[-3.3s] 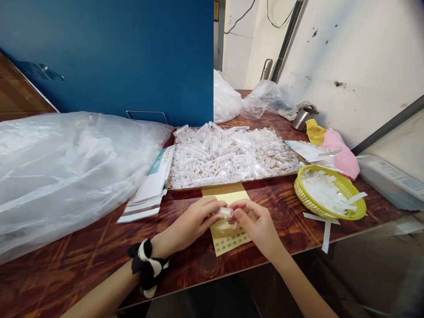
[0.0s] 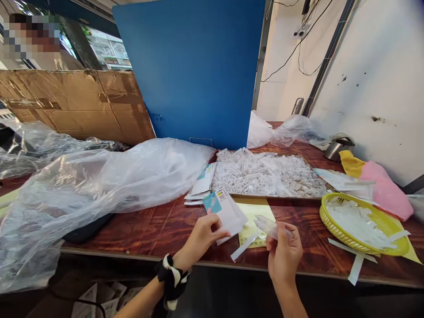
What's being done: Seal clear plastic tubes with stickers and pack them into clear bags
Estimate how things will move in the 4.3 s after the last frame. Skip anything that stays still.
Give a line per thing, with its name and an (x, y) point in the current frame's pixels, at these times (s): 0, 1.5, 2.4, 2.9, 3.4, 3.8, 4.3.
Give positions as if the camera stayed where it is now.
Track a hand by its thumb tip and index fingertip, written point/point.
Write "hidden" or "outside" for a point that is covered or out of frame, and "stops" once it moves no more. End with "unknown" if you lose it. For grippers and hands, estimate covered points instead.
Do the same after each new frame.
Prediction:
clear bag with printed card: (225, 215) (240, 206) (244, 226) (291, 207) (340, 180) stops
clear bag with printed card: hidden (226, 216) (226, 216) (226, 216) (233, 223) (238, 209) (230, 194)
bunch of clear plastic tubes: (268, 226) (253, 216) (245, 222) (291, 205) hidden hidden hidden
left hand: (228, 230)/(214, 234) (255, 214)/(261, 204) (246, 223)/(237, 212) (272, 269)/(275, 250) (226, 255)/(244, 238) (241, 236)/(244, 220) (228, 168)/(232, 169)
right hand: (279, 221)/(279, 228) (252, 236)/(246, 216) (266, 246)/(259, 237) (302, 226)/(305, 226) (294, 183)/(292, 187) (250, 184)/(250, 184) (249, 188)/(248, 186)

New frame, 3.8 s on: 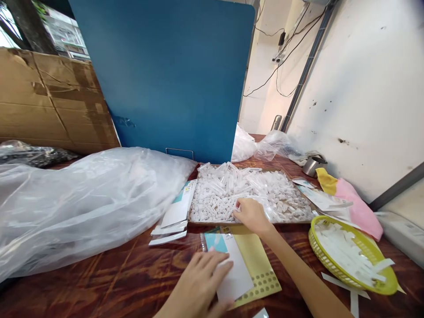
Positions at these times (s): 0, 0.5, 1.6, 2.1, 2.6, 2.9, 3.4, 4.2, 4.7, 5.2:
clear plastic tube: hidden hidden hidden hidden hidden (219, 223) (205, 208) (219, 216) (220, 216) (218, 221)
left hand: (229, 291)/(233, 263) (211, 188)/(217, 189) (217, 215)/(210, 213) unknown
right hand: (237, 208)/(237, 208) (236, 213)/(235, 211) (225, 204)/(227, 208) unknown

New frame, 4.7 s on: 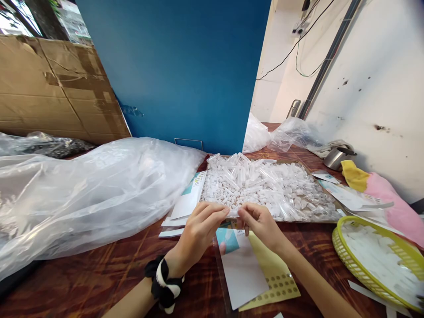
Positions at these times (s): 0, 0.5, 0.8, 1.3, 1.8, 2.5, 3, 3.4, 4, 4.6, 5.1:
clear bag with printed card: (241, 267) (241, 267) (241, 267) (241, 267) (241, 267) (241, 267) (227, 271) (231, 275) stops
clear plastic tube: (233, 213) (231, 218) (232, 219) (230, 219) (232, 215) (235, 224) (237, 250) (252, 243) (253, 241) (253, 246) (254, 252)
left hand: (225, 222)/(232, 213) (226, 226)/(234, 222) (231, 240)/(236, 224) (227, 222)/(233, 218) (224, 220)/(230, 209) (236, 232)/(238, 229) (226, 262)/(239, 261) (249, 248)/(251, 245) (251, 246)/(253, 243) (251, 249)/(253, 246) (251, 254)/(257, 248)
right hand: (236, 215)/(238, 220) (230, 221)/(236, 237) (231, 222)/(237, 238) (234, 223)/(235, 226) (235, 211)/(241, 230) (264, 222)/(263, 227) (278, 282)/(273, 287) (276, 277)/(271, 284) (278, 284)/(270, 277) (273, 279)/(272, 289) (269, 259)/(268, 262)

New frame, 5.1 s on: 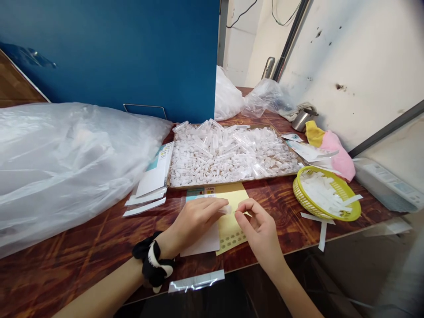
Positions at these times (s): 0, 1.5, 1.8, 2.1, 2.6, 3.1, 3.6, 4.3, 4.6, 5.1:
clear plastic tube: hidden hidden hidden (226, 150) (200, 164) (193, 159) (193, 168) (201, 173) (207, 179) (196, 171)
left hand: (223, 212)/(229, 206) (225, 216)/(230, 211) (203, 181)/(210, 177) (198, 175)/(203, 166) (199, 160)/(198, 163) (194, 163)/(197, 153) (199, 171)/(201, 161) (200, 175)/(205, 170) (202, 179)/(207, 175) (196, 174)/(200, 167)
right hand: (238, 212)/(238, 215) (229, 211)/(231, 216) (227, 170)/(225, 175) (226, 157)/(223, 157) (204, 168)/(204, 169) (225, 164)/(223, 168) (219, 161)/(218, 165) (213, 168)/(212, 174) (212, 172)/(208, 180) (225, 170)/(227, 170)

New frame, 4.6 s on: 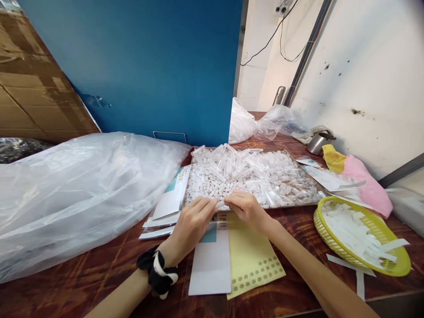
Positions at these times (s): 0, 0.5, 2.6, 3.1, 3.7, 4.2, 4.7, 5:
clear plastic tube: hidden hidden hidden hidden hidden hidden (214, 182) (204, 201)
clear plastic tube: (221, 206) (211, 197) (222, 205) (222, 206) (216, 209) (179, 178) (190, 190) (199, 196)
left hand: (217, 206)/(221, 202) (211, 201)/(215, 192) (218, 210)/(220, 206) (218, 214)/(221, 205) (215, 223)/(216, 212) (184, 180)/(184, 175) (198, 188)/(198, 189) (197, 186)/(203, 188)
right hand: (226, 199)/(222, 207) (239, 195)/(240, 195) unknown

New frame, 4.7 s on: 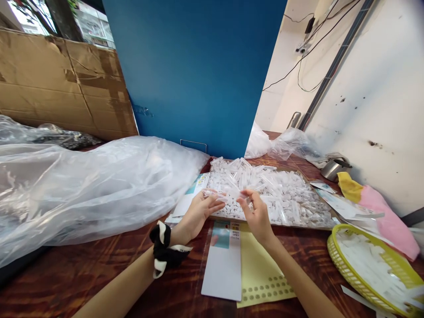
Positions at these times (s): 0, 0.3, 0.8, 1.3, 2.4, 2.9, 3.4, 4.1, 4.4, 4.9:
yellow sticker sheet: (262, 269) (262, 269) (262, 269) (262, 269) (262, 269) (262, 269) (262, 269) (262, 269) (265, 265) (271, 276)
clear bag with printed card: (223, 261) (223, 261) (223, 261) (226, 265) (245, 272) (240, 275) (262, 273) (305, 222) (341, 203) (325, 209)
clear plastic tube: (234, 191) (224, 206) (238, 263) (302, 296) (270, 294) hidden hidden hidden hidden hidden
clear plastic tube: (213, 194) (221, 201) (236, 254) (300, 286) (268, 287) hidden hidden hidden hidden hidden
left hand: (220, 194)/(220, 195) (219, 192)/(225, 194) (233, 263)/(245, 248) outside/(257, 294) outside/(286, 289) outside/(308, 315) outside/(283, 315) outside/(292, 291) (268, 284)/(275, 282) (248, 248)/(247, 251)
right hand: (242, 198)/(242, 194) (232, 210)/(227, 205) (261, 252)/(251, 254) (321, 281)/(310, 288) (263, 313)/(254, 293) outside/(253, 291) (269, 308)/(265, 290) (327, 247)/(324, 236) (352, 212)/(351, 215) (287, 271)/(291, 263)

